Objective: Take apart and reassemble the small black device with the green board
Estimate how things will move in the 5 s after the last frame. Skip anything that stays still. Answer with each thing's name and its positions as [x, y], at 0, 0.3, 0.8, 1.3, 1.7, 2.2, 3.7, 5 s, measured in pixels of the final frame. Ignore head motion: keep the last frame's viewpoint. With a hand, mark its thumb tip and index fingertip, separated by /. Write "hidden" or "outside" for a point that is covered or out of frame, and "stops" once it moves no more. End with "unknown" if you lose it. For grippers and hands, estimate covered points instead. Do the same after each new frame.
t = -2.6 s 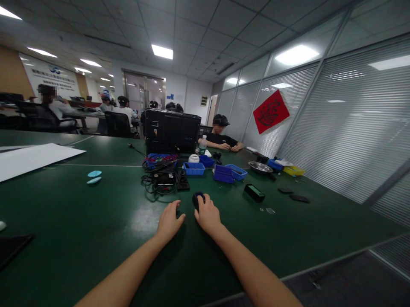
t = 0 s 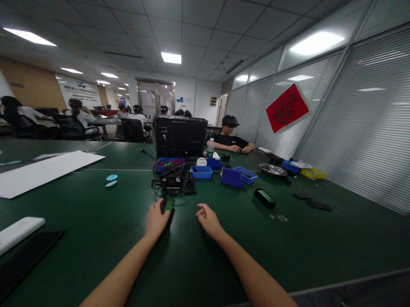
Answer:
small black device housing: [167, 207] [157, 207] [137, 207] [93, 212] [123, 214] [162, 214] [185, 210] [227, 200]
green circuit board with small screen: [168, 205] [157, 204] [137, 205] [93, 210] [122, 212] [162, 212] hidden hidden
left hand: [167, 210]/[163, 200] [160, 206]/[154, 199] [141, 209]/[138, 201] [99, 212]/[90, 207] [125, 218]/[122, 209] [163, 218]/[161, 207] [182, 213]/[181, 208] [186, 225]/[190, 218]
right hand: [201, 217]/[197, 207] [200, 216]/[196, 208] [200, 217]/[196, 210] [200, 217]/[195, 212] [203, 210]/[199, 207] [203, 210]/[199, 208] [187, 223]/[186, 208] [228, 208]/[235, 196]

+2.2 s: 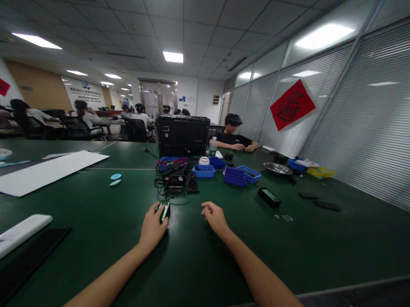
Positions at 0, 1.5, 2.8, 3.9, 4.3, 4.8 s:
small black device housing: [165, 212] [188, 209] [230, 199] [216, 197] [214, 204] [216, 209]
green circuit board with small screen: [165, 211] hidden hidden [233, 198] stops
left hand: [165, 217]/[164, 206] [185, 212]/[183, 207] [188, 224]/[193, 217] [188, 225]/[193, 220] stops
right hand: [206, 209]/[201, 207] [190, 222]/[188, 207] [231, 207]/[238, 195] [217, 203]/[224, 189] [211, 208]/[219, 199] [233, 199]/[238, 203]

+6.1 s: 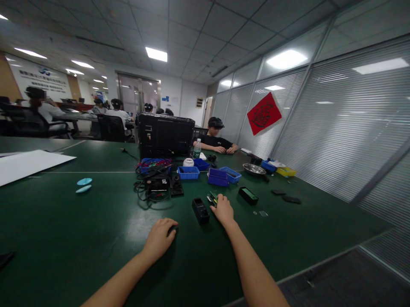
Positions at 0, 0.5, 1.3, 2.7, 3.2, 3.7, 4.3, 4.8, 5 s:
small black device housing: [201, 211] [201, 211] [187, 208] [199, 221] [197, 216] [196, 217] [197, 216] [196, 214] [194, 213]
green circuit board with small screen: [213, 200] [208, 199] [212, 201] [203, 202] [199, 203] [198, 208] [197, 210] stops
left hand: [173, 231]/[178, 225] [180, 221]/[184, 214] [193, 217]/[191, 217] [197, 233]/[197, 207] [190, 224]/[186, 204] [191, 224]/[189, 209] [191, 224]/[188, 211] [190, 222]/[187, 208] [184, 217]/[184, 205]
right hand: [213, 206]/[218, 199] [211, 198]/[211, 197] [194, 209]/[192, 216] [204, 206]/[205, 200] [203, 207]/[201, 197] [202, 212]/[198, 203] [201, 217]/[198, 207] [201, 219]/[198, 208] [195, 218]/[196, 211]

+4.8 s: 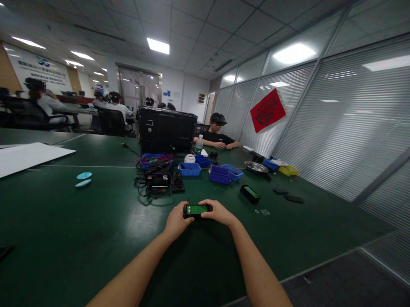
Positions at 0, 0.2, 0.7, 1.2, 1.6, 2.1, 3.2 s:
small black device housing: [197, 211] [195, 210] [187, 213] [188, 216] [188, 213] [155, 215] [124, 216]
green circuit board with small screen: [197, 209] [195, 208] [187, 211] [188, 215] [187, 212] [155, 213] hidden
left hand: [191, 219]/[188, 205] [185, 214]/[185, 202] [186, 209]/[182, 198] [188, 208]/[189, 203] [184, 224]/[185, 207] [150, 225]/[149, 205] [125, 219]/[115, 207]
right hand: [202, 216]/[199, 206] [196, 215]/[197, 208] [195, 211]/[192, 211] [196, 212]/[193, 202] [198, 210]/[195, 206] stops

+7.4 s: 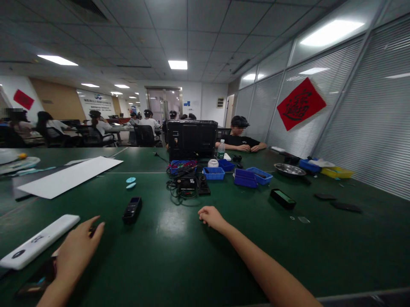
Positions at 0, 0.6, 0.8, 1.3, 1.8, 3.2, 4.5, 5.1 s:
small black device housing: [133, 210] [150, 207] [166, 210] [170, 212] stops
left hand: [103, 224]/[97, 220] [154, 214]/[144, 205] [166, 213]/[162, 209] [168, 229]/[170, 222] [44, 263]/[53, 256] [54, 255]/[60, 249] [53, 254]/[64, 249] [59, 255]/[69, 253]
right hand: [201, 217]/[198, 215] [171, 215]/[169, 212] unknown

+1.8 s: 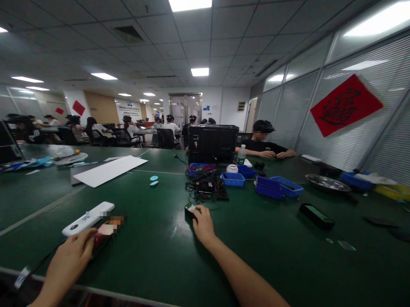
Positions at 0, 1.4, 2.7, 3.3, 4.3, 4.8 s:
left hand: [91, 237]/[96, 234] [97, 233]/[101, 229] [97, 232]/[103, 230] [101, 234]/[106, 234] [83, 236]/[89, 234] [87, 237]/[92, 236]

